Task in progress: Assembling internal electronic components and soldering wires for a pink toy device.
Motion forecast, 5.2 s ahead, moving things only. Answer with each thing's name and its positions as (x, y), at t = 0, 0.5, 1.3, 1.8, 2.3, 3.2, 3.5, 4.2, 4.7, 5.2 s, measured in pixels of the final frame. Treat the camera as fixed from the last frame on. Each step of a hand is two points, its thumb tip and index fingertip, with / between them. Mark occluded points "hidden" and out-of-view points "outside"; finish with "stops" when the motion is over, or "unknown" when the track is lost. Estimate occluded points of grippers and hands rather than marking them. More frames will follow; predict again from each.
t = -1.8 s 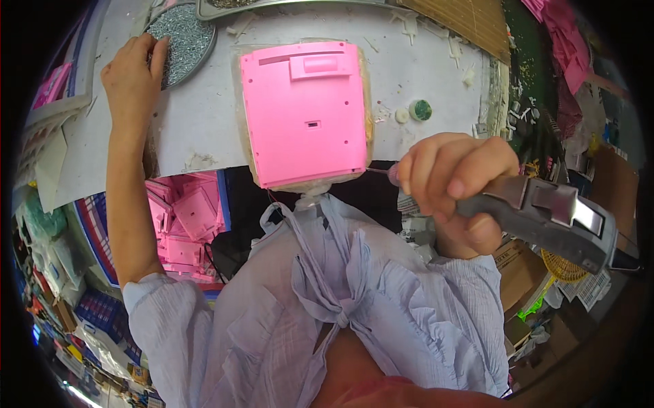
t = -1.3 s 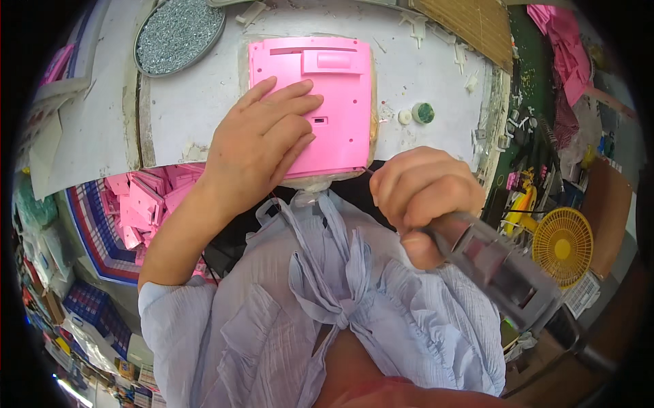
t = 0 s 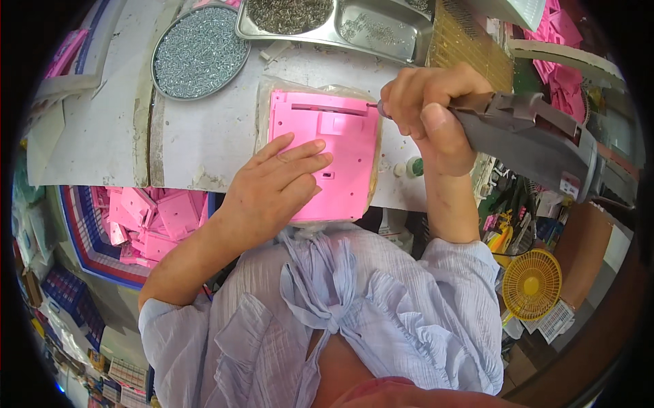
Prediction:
grey electric screwdriver: (511, 133) (529, 237) (448, 73) (427, 39) (472, 190) (365, 284) (348, 304) (345, 357) (345, 345) (360, 358)
left hand: (308, 191)/(302, 191) (310, 181)/(309, 174) (294, 174)/(290, 170) (295, 177)/(296, 174) (296, 171)/(290, 161) (200, 67)/(193, 68) (200, 54)/(193, 60) (277, 203)/(272, 197) (263, 219)/(298, 186) (285, 223)/(281, 221)
right hand: (433, 115)/(430, 117) (498, 305)/(478, 240) (365, 91)/(327, 61) (260, 79)/(298, 74) (395, 224)/(341, 134) (275, 287)/(271, 235) (242, 262)/(254, 239) (326, 374)/(298, 295) (282, 328)/(277, 294) (325, 358)/(306, 314)

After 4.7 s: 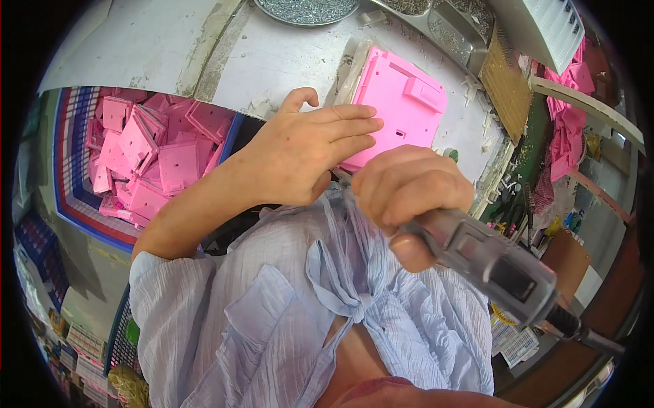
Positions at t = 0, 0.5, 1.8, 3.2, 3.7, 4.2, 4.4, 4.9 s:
grey electric screwdriver: (480, 257) (520, 246) (465, 256) (547, 187) (563, 200) (559, 215) (540, 235) (568, 240)
closed pink toy case: (394, 114) (394, 114) (394, 114) (398, 116) (394, 118) (388, 118) (387, 120) (382, 120)
left hand: (317, 164)/(370, 137) (343, 173)/(345, 166) (333, 185)/(370, 136) (379, 156)/(405, 132) (383, 149)/(406, 129) (383, 148)/(405, 129) (385, 146)/(407, 128) (402, 95)/(413, 73)
right hand: (394, 254)/(394, 214) (465, 272)/(453, 221) (388, 250)/(386, 211) (525, 166)/(510, 146) (546, 186)/(539, 146) (538, 194)/(530, 161) (516, 222)/(504, 189) (552, 233)/(546, 198)

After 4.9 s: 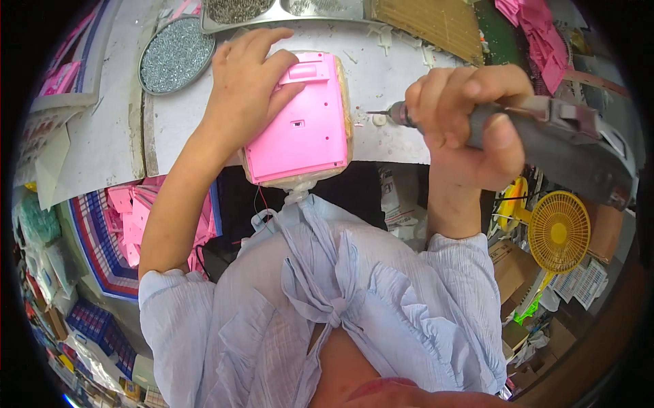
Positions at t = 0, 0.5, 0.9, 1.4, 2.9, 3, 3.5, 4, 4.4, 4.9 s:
grey electric screwdriver: (547, 138) (557, 105) (506, 27) (487, 18) hidden hidden outside stops
closed pink toy case: (296, 117) (160, 222) (133, 236) hidden hidden hidden hidden hidden hidden hidden
left hand: (293, 87)/(289, 61) (139, 223)/(133, 223) (135, 245)/(129, 260) unknown
right hand: (506, 138)/(461, 91) (528, 94)/(500, 62) (453, 2)/outside (437, 1)/outside (326, 114)/(326, 88) (329, 114)/(328, 90) (329, 188)/(319, 156) (276, 190)/(270, 175) (303, 179)/(293, 159) unknown

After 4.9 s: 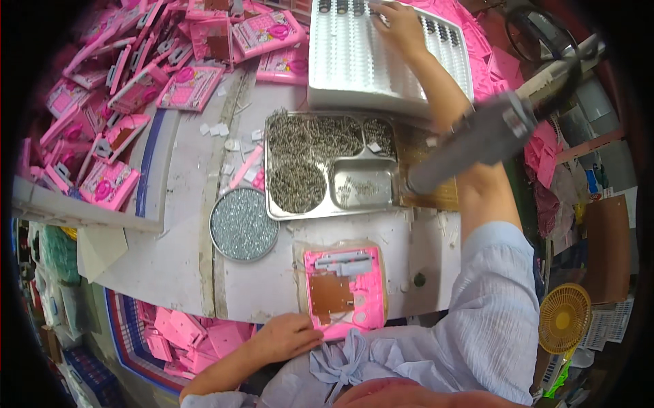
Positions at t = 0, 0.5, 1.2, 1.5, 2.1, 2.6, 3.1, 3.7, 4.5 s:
white plastic latch piece: hidden hidden hidden hidden (407, 211) (431, 229) (424, 228) (395, 262) (342, 315)
left hand: (319, 345)/(317, 337) (318, 343)/(317, 335) (313, 338)/(313, 331) (312, 339)/(313, 331) (325, 311)/(323, 302) (356, 171)/(356, 167) (345, 194)/(348, 189) (325, 293)/(328, 288) (325, 312)/(324, 311)
right hand: (370, 18)/(373, 11) outside (363, 318)/(361, 311) (363, 317)/(361, 311) (406, 216)/(413, 215) (429, 234)/(427, 227) (415, 226)/(405, 220) (370, 315)/(368, 306) (363, 343)/(356, 330)

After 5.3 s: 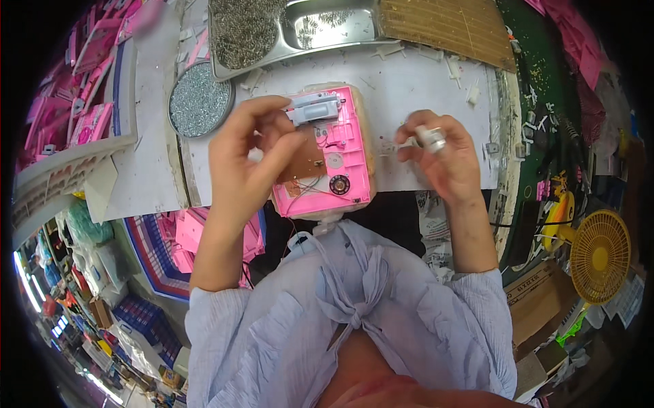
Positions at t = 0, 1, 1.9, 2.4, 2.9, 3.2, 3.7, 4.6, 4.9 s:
white plastic latch piece: (432, 139) (353, 161) (343, 165) (341, 163) (345, 162) hidden hidden (348, 160) (348, 160)
small grey plastic button piece: hidden hidden hidden hidden hidden (426, 97) (424, 145) (408, 88) (408, 88)
left hand: (309, 149)/(300, 116) (306, 155)/(305, 148) (322, 184)/(326, 173) (318, 182)/(322, 173) (322, 183)/(326, 173) (385, 136)/(381, 121) (436, 130)/(425, 147) outside outside
right hand: (427, 152)/(416, 125) (377, 171)/(371, 155) (401, 143)/(404, 124) (460, 78)/(468, 71) (455, 70)/(460, 56) (435, 112)/(436, 92) (435, 157)/(446, 140) (451, 127)/(455, 123) (448, 128)/(453, 125)

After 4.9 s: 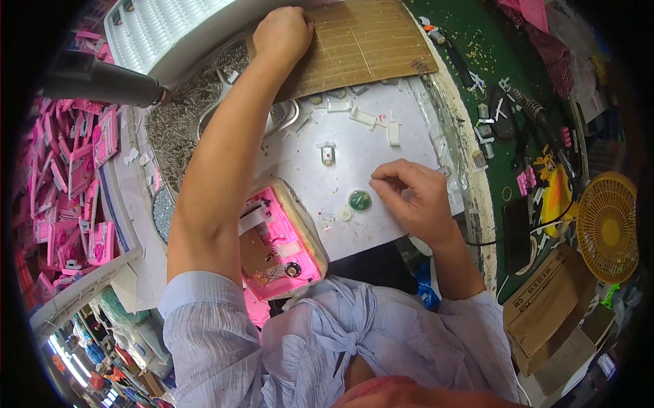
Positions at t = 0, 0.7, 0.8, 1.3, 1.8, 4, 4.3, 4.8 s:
small grey plastic button piece: (328, 154) (328, 154) (328, 154) (331, 161) hidden (297, 254) (294, 257) (287, 263)
left hand: (307, 23)/(299, 21) (304, 19)/(297, 21) (307, 21)/(299, 20) (315, 23)/(310, 24) (407, 61)/(401, 55) (296, 268)/(282, 253) (297, 269)/(281, 254) (287, 268)/(277, 266)
right hand: (375, 182)/(379, 176) (337, 144)/(341, 133) (335, 142)/(339, 132) (332, 165)/(329, 147) (367, 161)/(383, 161) (310, 266)/(292, 234) (308, 267)/(289, 237) (304, 273)/(291, 250)

